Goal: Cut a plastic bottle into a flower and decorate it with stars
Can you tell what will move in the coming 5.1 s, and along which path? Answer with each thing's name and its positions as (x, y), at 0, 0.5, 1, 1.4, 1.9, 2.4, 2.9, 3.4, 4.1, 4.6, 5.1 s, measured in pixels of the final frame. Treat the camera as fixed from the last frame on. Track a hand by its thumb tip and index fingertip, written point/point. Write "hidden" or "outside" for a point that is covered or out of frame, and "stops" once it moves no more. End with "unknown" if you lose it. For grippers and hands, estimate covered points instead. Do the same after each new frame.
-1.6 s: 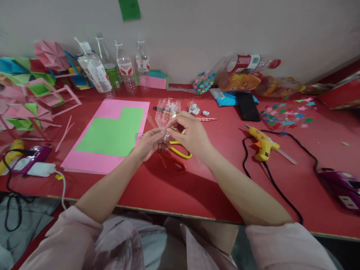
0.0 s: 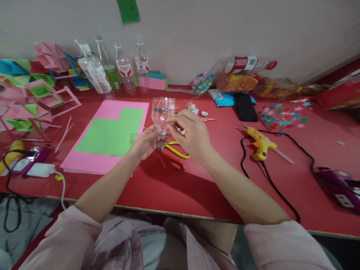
right hand: (170, 124)/(165, 126) (171, 124)/(167, 124) (167, 128)/(167, 132) (166, 130)/(167, 136) (167, 127)/(167, 133) (170, 125)/(167, 128) (171, 124)/(169, 126) (168, 128)/(167, 132) (164, 131)/(165, 137) (165, 129)/(165, 133) (173, 124)/(169, 125)

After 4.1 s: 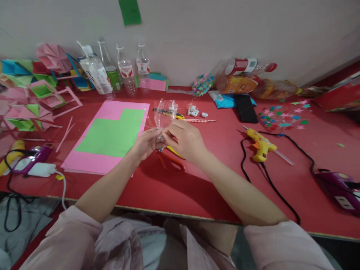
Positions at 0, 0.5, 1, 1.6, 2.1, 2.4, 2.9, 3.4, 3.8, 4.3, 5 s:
right hand: (165, 131)/(165, 137) (166, 130)/(165, 134) (174, 125)/(170, 125) (172, 127)/(171, 129) (168, 130)/(167, 134) (165, 132)/(166, 137) (168, 129)/(167, 135) (172, 126)/(167, 128) (173, 125)/(170, 125) (171, 127)/(173, 130) (167, 131)/(167, 134)

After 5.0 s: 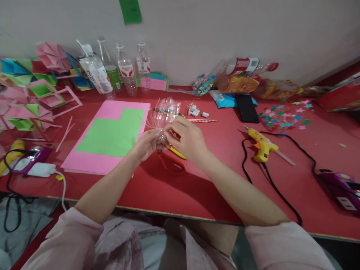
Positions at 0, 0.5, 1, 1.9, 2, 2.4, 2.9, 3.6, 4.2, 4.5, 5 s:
right hand: (168, 131)/(168, 134) (171, 128)/(169, 128) (168, 131)/(168, 134) (166, 133)/(166, 137) (166, 132)/(167, 137) (168, 130)/(167, 135) (173, 126)/(167, 127) (171, 128)/(169, 130) (168, 131)/(168, 136) (166, 134)/(166, 140) (169, 129)/(169, 133)

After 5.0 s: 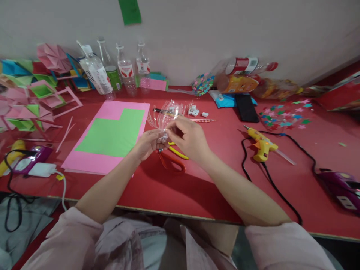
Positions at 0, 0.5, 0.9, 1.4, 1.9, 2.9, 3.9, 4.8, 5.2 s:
right hand: (168, 129)/(168, 133) (171, 126)/(168, 128) (172, 126)/(169, 127) (173, 126)/(170, 128) (171, 127)/(169, 128) (165, 132)/(164, 136) (173, 125)/(169, 126) (168, 130)/(168, 134) (165, 134)/(165, 138)

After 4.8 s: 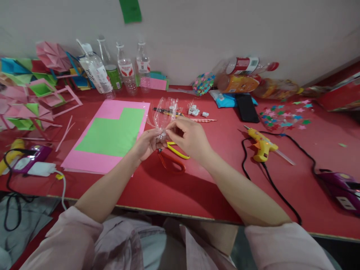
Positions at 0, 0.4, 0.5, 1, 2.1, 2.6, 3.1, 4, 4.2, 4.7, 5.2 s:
left hand: (163, 131)/(166, 135) (163, 130)/(164, 135) (162, 130)/(165, 135) (165, 133)/(166, 133) (166, 134)/(169, 136) (164, 134)/(169, 137) (164, 134)/(171, 136) (167, 136)/(170, 136) stops
right hand: (168, 129)/(168, 134) (166, 133)/(166, 138) (166, 132)/(165, 137) (165, 132)/(165, 136) (173, 127)/(169, 122) (170, 128)/(174, 128) (184, 115)/(186, 106) (180, 120)/(175, 103) (180, 120)/(177, 104) (176, 122)/(179, 115) (179, 118)/(176, 105)

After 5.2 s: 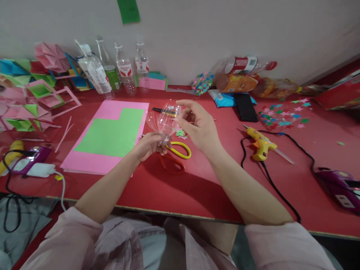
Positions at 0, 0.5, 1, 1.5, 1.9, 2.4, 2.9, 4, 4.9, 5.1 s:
clear plastic bottle top cut into strips: (167, 124) (166, 123) (164, 122) (161, 118) (160, 119) (163, 121) stops
left hand: (166, 137)/(171, 138) (164, 135)/(170, 137) (163, 132)/(167, 137) (161, 129)/(165, 134) (159, 128)/(164, 134) (162, 131)/(165, 133) stops
right hand: (177, 118)/(175, 105) (171, 125)/(172, 125) (167, 129)/(167, 133) (166, 128)/(164, 132) (165, 130)/(162, 135) (165, 130)/(163, 134) (174, 122)/(168, 123) (168, 127)/(169, 131) stops

